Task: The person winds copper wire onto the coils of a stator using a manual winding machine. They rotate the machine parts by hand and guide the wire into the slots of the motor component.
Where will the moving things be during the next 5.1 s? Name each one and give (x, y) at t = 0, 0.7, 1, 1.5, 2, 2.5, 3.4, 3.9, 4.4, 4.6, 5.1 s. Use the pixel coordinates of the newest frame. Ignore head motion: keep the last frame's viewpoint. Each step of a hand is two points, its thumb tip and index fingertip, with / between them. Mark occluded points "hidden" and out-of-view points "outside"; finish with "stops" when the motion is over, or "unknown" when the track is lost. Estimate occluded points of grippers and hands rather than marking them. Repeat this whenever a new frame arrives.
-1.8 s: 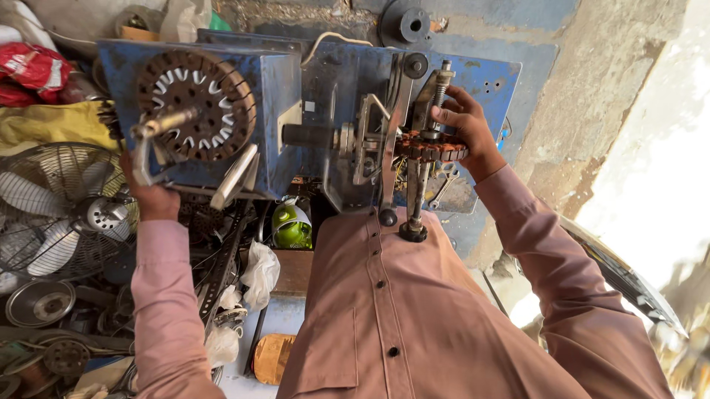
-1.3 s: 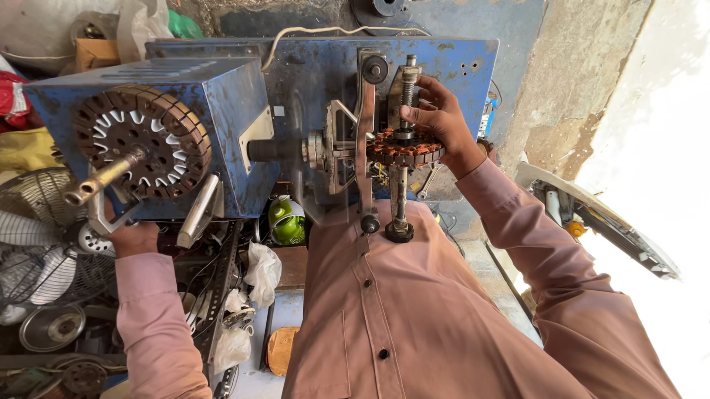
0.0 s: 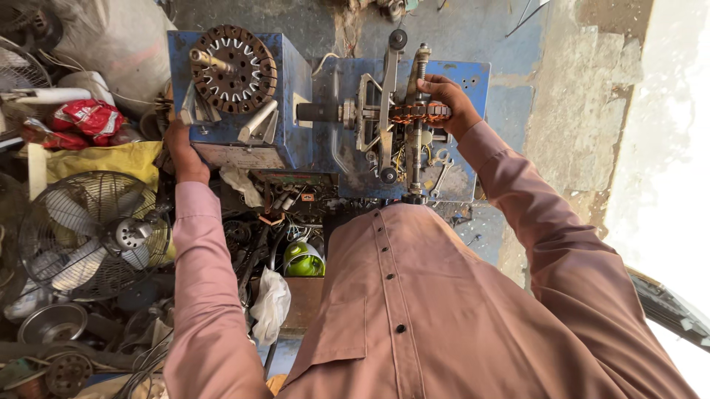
copper-wound stator: (419, 114) (419, 114) (419, 114) (422, 116) (417, 119) (414, 132) (418, 137) (440, 131) (450, 124) (437, 123) (443, 124)
left hand: (180, 122)/(186, 117) (183, 119)/(189, 124) (182, 119)/(187, 121) (184, 121)/(185, 118) (177, 130)/(180, 115) (185, 121)/(189, 113) (186, 125)/(183, 120) (365, 110)/(362, 103) (418, 107)/(421, 112) (438, 101)/(428, 103) (435, 109)/(427, 97)
right hand: (421, 80)/(419, 78) (421, 83)/(421, 81) (420, 82)/(423, 81) (421, 84)/(420, 84) (422, 86)/(420, 79) (415, 93)/(418, 83) (449, 96)/(451, 98) (422, 133)/(451, 109) (459, 121)/(466, 110) (471, 122)/(464, 113) (464, 101)/(448, 111)

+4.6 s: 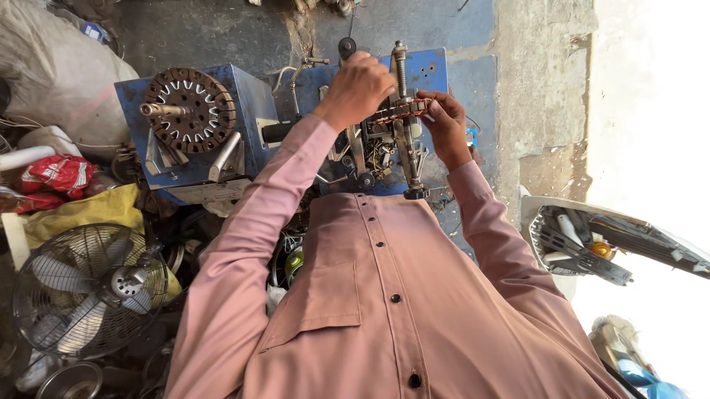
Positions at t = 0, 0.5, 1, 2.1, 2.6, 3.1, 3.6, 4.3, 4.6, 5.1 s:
copper-wound stator: (399, 111) (405, 110) (395, 112) (403, 107) (409, 108) (382, 114) (386, 114) (387, 106) (391, 105) (385, 110)
left hand: (395, 88)/(385, 92) (393, 98)/(383, 87) (388, 142)/(387, 137) (389, 72)/(380, 70) (388, 52)/(374, 61) (383, 52)/(374, 62) (387, 55)/(380, 58) (132, 170)/(142, 152) (119, 186)/(118, 188) (305, 196)/(302, 197)
right hand: (433, 103)/(424, 95) (421, 83)/(408, 96) (405, 93)/(402, 98) (438, 95)/(424, 96) (417, 110)/(425, 97) (396, 106)/(387, 103) (390, 108)/(384, 106) (395, 70)/(382, 73) (394, 70)/(385, 77) (389, 78)/(384, 72)

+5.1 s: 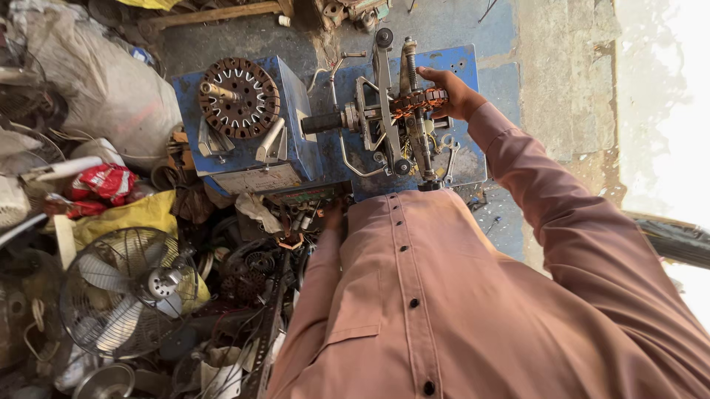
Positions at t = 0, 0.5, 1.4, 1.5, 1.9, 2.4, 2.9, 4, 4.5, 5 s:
left hand: (337, 192)/(333, 194) (318, 184)/(323, 188) (189, 152)/(192, 142) (189, 155)/(192, 147) (190, 154)/(194, 143) (186, 151)/(193, 140) (185, 151)/(192, 140) (192, 169)/(205, 159) (186, 164)/(198, 153) (182, 162)/(189, 151)
right hand: (424, 70)/(418, 68) (426, 64)/(420, 68) (412, 79)/(411, 66) (412, 78)/(413, 65) (411, 76)/(411, 64) (408, 73)/(408, 64) (408, 73)/(412, 61) (413, 81)/(408, 67) (414, 85)/(412, 70) (408, 82)/(409, 69)

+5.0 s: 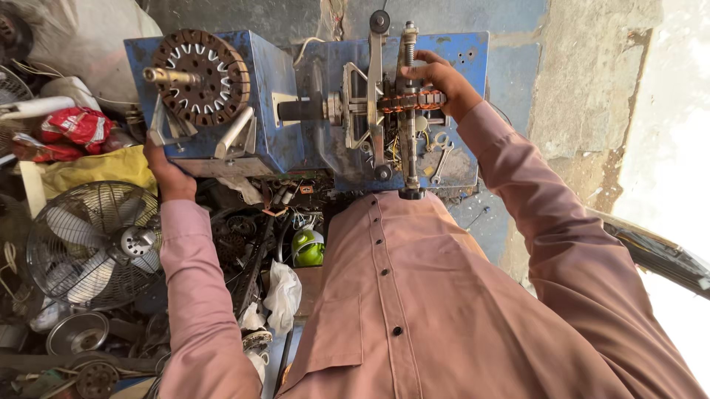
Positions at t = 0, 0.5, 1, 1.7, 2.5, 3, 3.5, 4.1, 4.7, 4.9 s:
copper-wound stator: (413, 102) (409, 93) (411, 93) (410, 93) (411, 92) (413, 93) (422, 94) (431, 99) (425, 98) (430, 83)
left hand: (151, 138)/(162, 124) (150, 131)/(159, 118) (153, 129)/(161, 117) (151, 129)/(159, 119) (153, 129)/(162, 114) (156, 129)/(168, 124) (179, 128)/(183, 120) (195, 119)/(207, 113) (192, 115)/(202, 105) (191, 112)/(199, 106)
right hand: (404, 71)/(409, 52) (401, 65)/(405, 52) (401, 65)/(408, 50) (401, 64)/(406, 51) (402, 64)/(409, 50) (405, 64)/(413, 51) (417, 65)/(423, 44) (419, 86)/(421, 62) (424, 67)/(418, 59) (427, 47)/(426, 42)

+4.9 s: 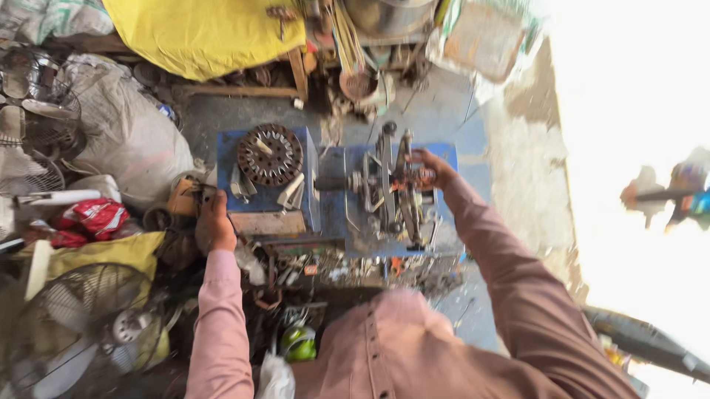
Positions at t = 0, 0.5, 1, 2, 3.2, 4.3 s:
copper-wound stator: (414, 177) (407, 181) (397, 181) stops
left hand: (220, 194)/(224, 193) (199, 195)/(204, 198) (187, 198)/(193, 189) (191, 198)/(197, 201) stops
right hand: (411, 151)/(407, 150) (401, 158)/(401, 155) (397, 157)/(394, 152) stops

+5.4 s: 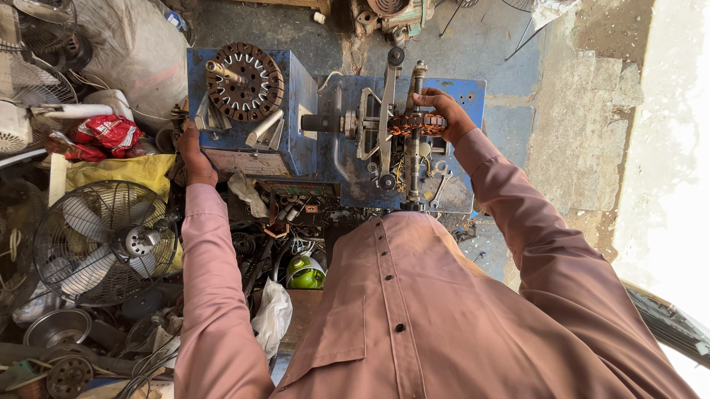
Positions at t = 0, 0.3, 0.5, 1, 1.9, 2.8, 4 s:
copper-wound stator: (418, 124) (419, 124) (419, 124) (419, 123) (437, 119) (436, 111) (437, 122)
left hand: (190, 126)/(199, 130) (190, 126)/(199, 133) (190, 125)/(199, 133) (190, 127)/(200, 134) (395, 120)/(403, 104) (415, 134)/(419, 131) (421, 80)/(414, 90)
right hand: (415, 95)/(414, 92) (416, 96)/(415, 92) (415, 96)/(415, 92) (416, 95)/(415, 92) (445, 127)/(470, 100) (438, 132)/(437, 120) (468, 117)/(459, 118)

